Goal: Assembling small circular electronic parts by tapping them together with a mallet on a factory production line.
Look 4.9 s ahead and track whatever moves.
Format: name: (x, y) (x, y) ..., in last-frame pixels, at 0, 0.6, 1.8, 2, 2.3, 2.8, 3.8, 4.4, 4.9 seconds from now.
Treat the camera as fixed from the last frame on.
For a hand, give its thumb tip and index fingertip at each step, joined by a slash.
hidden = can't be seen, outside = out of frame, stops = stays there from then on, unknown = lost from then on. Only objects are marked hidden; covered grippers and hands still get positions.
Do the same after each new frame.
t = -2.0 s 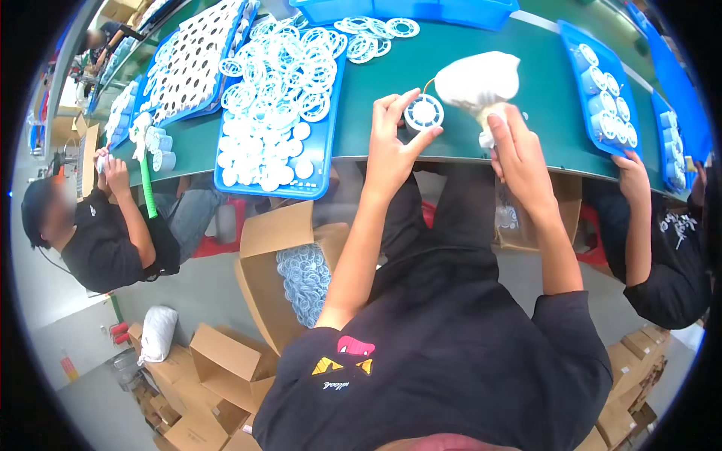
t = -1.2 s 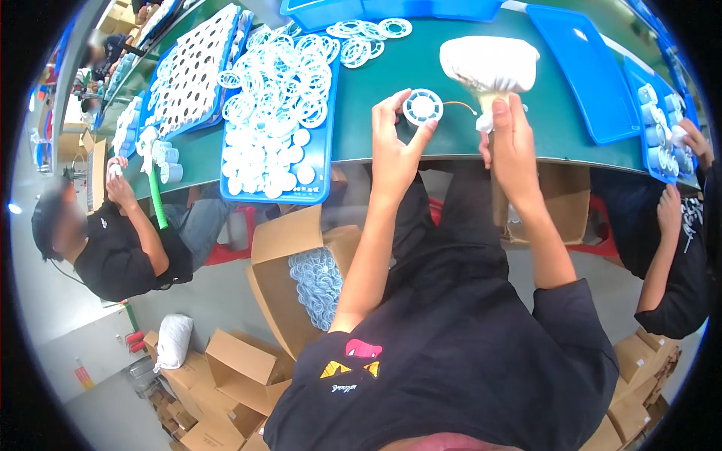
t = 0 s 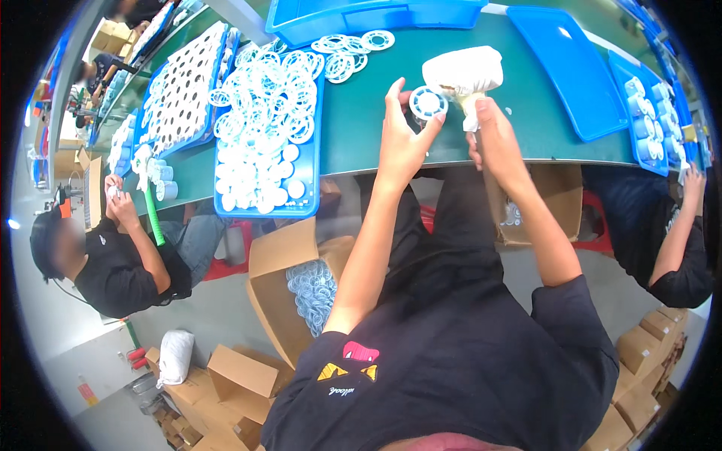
white-headed mallet with wooden handle: (472, 104) (464, 92) (494, 92) stops
round pale-blue motor housing with wire: (428, 105) (431, 104) (571, 85) (574, 82) (579, 85) (577, 85) (572, 84) (573, 82) (577, 87)
round pale-blue motor housing with wire: hidden hidden outside outside outside outside hidden (395, 93) (395, 91)
round pale-blue motor housing with wire: hidden hidden outside outside outside outside outside (386, 68) (380, 66)
left hand: (444, 117)/(400, 81) (443, 116)/(401, 80) (425, 119)/(428, 108) (409, 79)/(411, 69) outside outside outside (380, 84)/(382, 58) outside
right hand: (481, 100)/(466, 114) (467, 76)/(464, 101) (556, 85)/(577, 74) (556, 82)/(578, 72) (560, 86)/(582, 76) (557, 87)/(580, 77) (554, 84)/(577, 74) (559, 83)/(580, 71) (556, 89)/(587, 79)

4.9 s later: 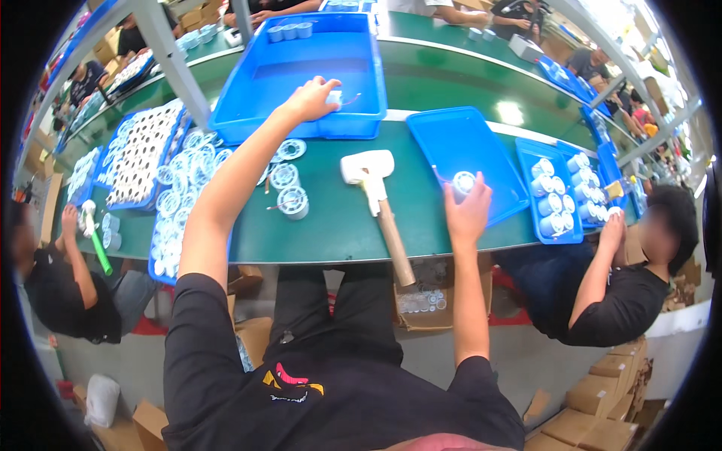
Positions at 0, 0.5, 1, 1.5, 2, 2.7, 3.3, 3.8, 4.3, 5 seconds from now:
round pale-blue motor housing with wire: (334, 99) (323, 84) (236, 254) (251, 238) (255, 265) (216, 254) (224, 257) (230, 255) (235, 249) (224, 257)
left hand: (335, 107)/(339, 85) (318, 92)/(314, 70) (269, 252)/(241, 229) (276, 223)/(250, 198) (281, 238)/(264, 214) (295, 244)/(272, 215) (299, 245)/(273, 223) (301, 243)/(275, 222) (302, 225)/(267, 211) (298, 237)/(269, 218)
right hand: (449, 187)/(482, 173) (444, 186)/(479, 174) (467, 181)/(495, 172) (409, 200)/(436, 180) (269, 236)/(284, 221) (280, 217)/(279, 211) (294, 210)/(292, 208) (310, 210)/(313, 208) (219, 250)/(211, 242) (285, 221)/(280, 214)

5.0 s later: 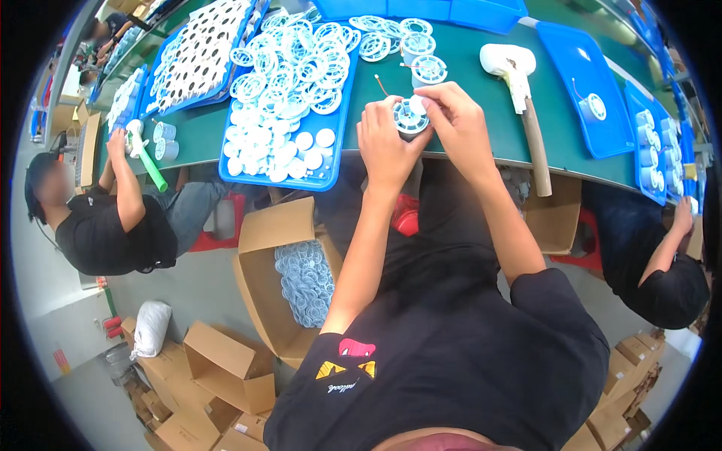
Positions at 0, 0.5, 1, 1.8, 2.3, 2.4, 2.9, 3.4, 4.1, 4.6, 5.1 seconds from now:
white-headed mallet with wooden handle: (522, 98) (522, 98) (522, 98) (522, 98) (522, 98) (522, 98) (522, 98) (522, 98) (522, 98) (524, 93) (555, 133)
round pale-blue motor housing with wire: (411, 118) (412, 120) (413, 119) (406, 129) (408, 119) (409, 120) (436, 122) (438, 121) (433, 115) (494, 120) (493, 121)
small white round cap: (417, 105) (422, 108) (412, 117) (410, 115) (409, 114) (410, 115) (440, 119) (437, 118) (432, 112) (497, 116) (496, 117)
white spoked plastic ring: hidden hidden hidden hidden (474, 106) (474, 108) (454, 120) (437, 118) (432, 112) (497, 116) (496, 117)
left hand: (429, 124)/(396, 98) (428, 133)/(400, 104) (423, 131)/(400, 105) (425, 136)/(396, 103) (426, 131)/(396, 106) (428, 134)/(398, 108) (448, 133)/(418, 111) (444, 128)/(417, 111) (433, 124)/(412, 106) (504, 137)/(488, 101) (502, 139)/(488, 99)
right hand: (427, 101)/(420, 92) (420, 117)/(422, 95) (412, 123)/(412, 105) (310, 78)/(308, 67) (461, 116)/(480, 109) (471, 126)/(482, 111) (447, 139)/(467, 97) (419, 132)/(450, 110) (415, 124)/(446, 108) (515, 100)/(534, 89) (541, 144)/(553, 129)

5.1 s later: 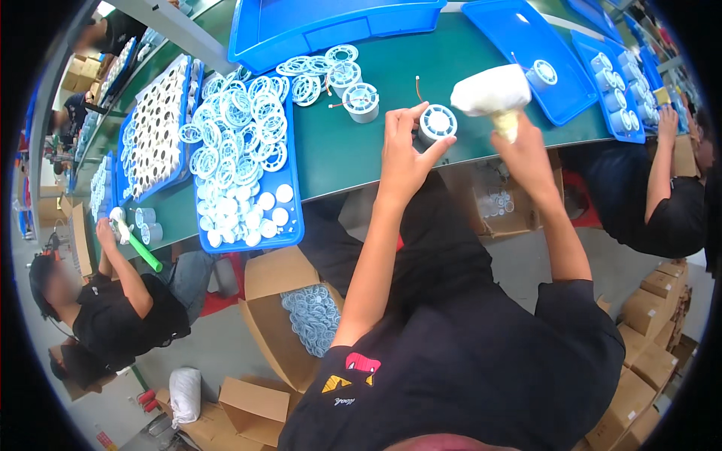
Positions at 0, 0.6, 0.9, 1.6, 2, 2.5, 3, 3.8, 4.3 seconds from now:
white-headed mallet with wooden handle: (504, 116) (516, 102) (529, 92) (514, 71) (490, 76) (483, 79) (473, 75) (470, 83) (470, 83)
round pale-blue motor housing with wire: (437, 125) (431, 121) (433, 121) (432, 117) (426, 113) (429, 118) (430, 116) (446, 103) (557, 94)
small white round cap: (439, 121) (432, 117) (436, 115) (435, 109) (429, 107) (431, 111) hidden hidden hidden
white spoked plastic ring: (439, 121) (432, 118) (434, 116) (433, 112) (426, 110) (429, 114) (431, 113) (450, 100) (559, 92)
left hand: (451, 141)/(425, 104) (440, 134)/(404, 96) (452, 136)/(402, 92) (448, 126)/(402, 90) (448, 121)/(398, 86) (448, 127)/(400, 88) (444, 129)/(408, 92) (372, 140)/(346, 123) (393, 114)/(351, 96)
right hand: (492, 132)/(502, 110) (501, 114)/(509, 89) (503, 114)/(509, 87) (507, 89)/(507, 65) (495, 89)/(486, 60) (490, 82)/(472, 51) (488, 89)/(470, 68) (427, 116)/(441, 83) (546, 91)/(564, 77)

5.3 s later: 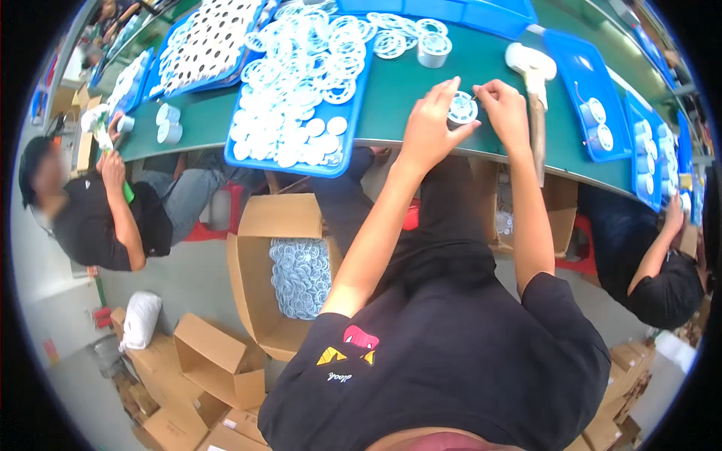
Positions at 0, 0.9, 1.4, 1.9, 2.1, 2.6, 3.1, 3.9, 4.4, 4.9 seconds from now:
small white round cap: hidden hidden hidden (347, 115) (446, 104) (453, 110) hidden hidden (454, 112) (455, 114)
white spoked plastic ring: hidden hidden hidden hidden hidden hidden hidden (365, 58) (483, 107) (487, 113)
left hand: (476, 126)/(455, 79) (476, 131)/(451, 92) (471, 130)/(449, 95) (472, 126)/(451, 94) (464, 127)/(449, 97) (464, 123)/(450, 95) (468, 118)/(456, 97) (465, 128)/(446, 94) (470, 129)/(449, 98) (470, 137)/(453, 98)
right hand: (476, 85)/(482, 94) (330, 139)/(326, 129) (329, 137)/(324, 124) (346, 121)/(341, 104) (451, 103)/(447, 93) (459, 112)/(457, 101) (346, 90)/(348, 71) (372, 62)/(380, 64) (480, 124)/(504, 101) (479, 120)/(497, 95)

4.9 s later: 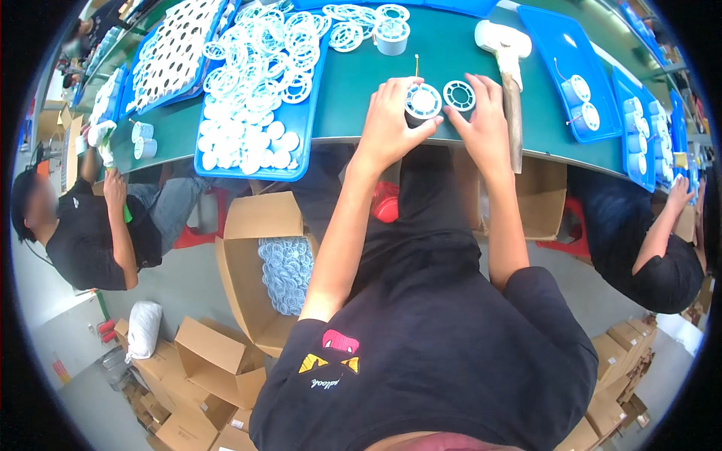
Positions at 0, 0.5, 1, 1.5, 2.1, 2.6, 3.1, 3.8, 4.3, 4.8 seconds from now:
white-headed mallet with wooden handle: (511, 77) (511, 77) (511, 77) (511, 77) (511, 77) (520, 74) (523, 116) (492, 116) (492, 108) (493, 100)
round pale-blue motor housing with wire: (422, 104) (422, 102) (423, 103) (423, 104) (420, 104) (421, 105) (423, 101) (418, 96) (418, 91) (417, 89)
small white round cap: (423, 100) (424, 100) (423, 98) (424, 101) (420, 100) (424, 102) (424, 97) (419, 93) (419, 88) (418, 86)
white spoked plastic ring: (459, 96) (445, 99) (422, 98) (424, 101) (420, 100) (424, 102) (424, 97) (419, 93) (419, 88) (418, 86)
left hand: (440, 123)/(420, 83) (436, 122)/(418, 90) (425, 112)/(412, 91) (426, 112)/(412, 92) (436, 114)/(411, 82) (441, 121)/(416, 84) (437, 123)/(422, 76) (427, 111)/(402, 65) (429, 111)/(396, 65) (429, 107)/(390, 61)
right hand: (451, 104)/(469, 76) (432, 109)/(451, 81) (409, 110)/(429, 79) (409, 111)/(428, 81) (405, 111)/(426, 83) (514, 85)/(526, 76) (491, 136)/(492, 133) (483, 145)/(484, 125) (485, 133)/(485, 116) (492, 116)/(493, 99)

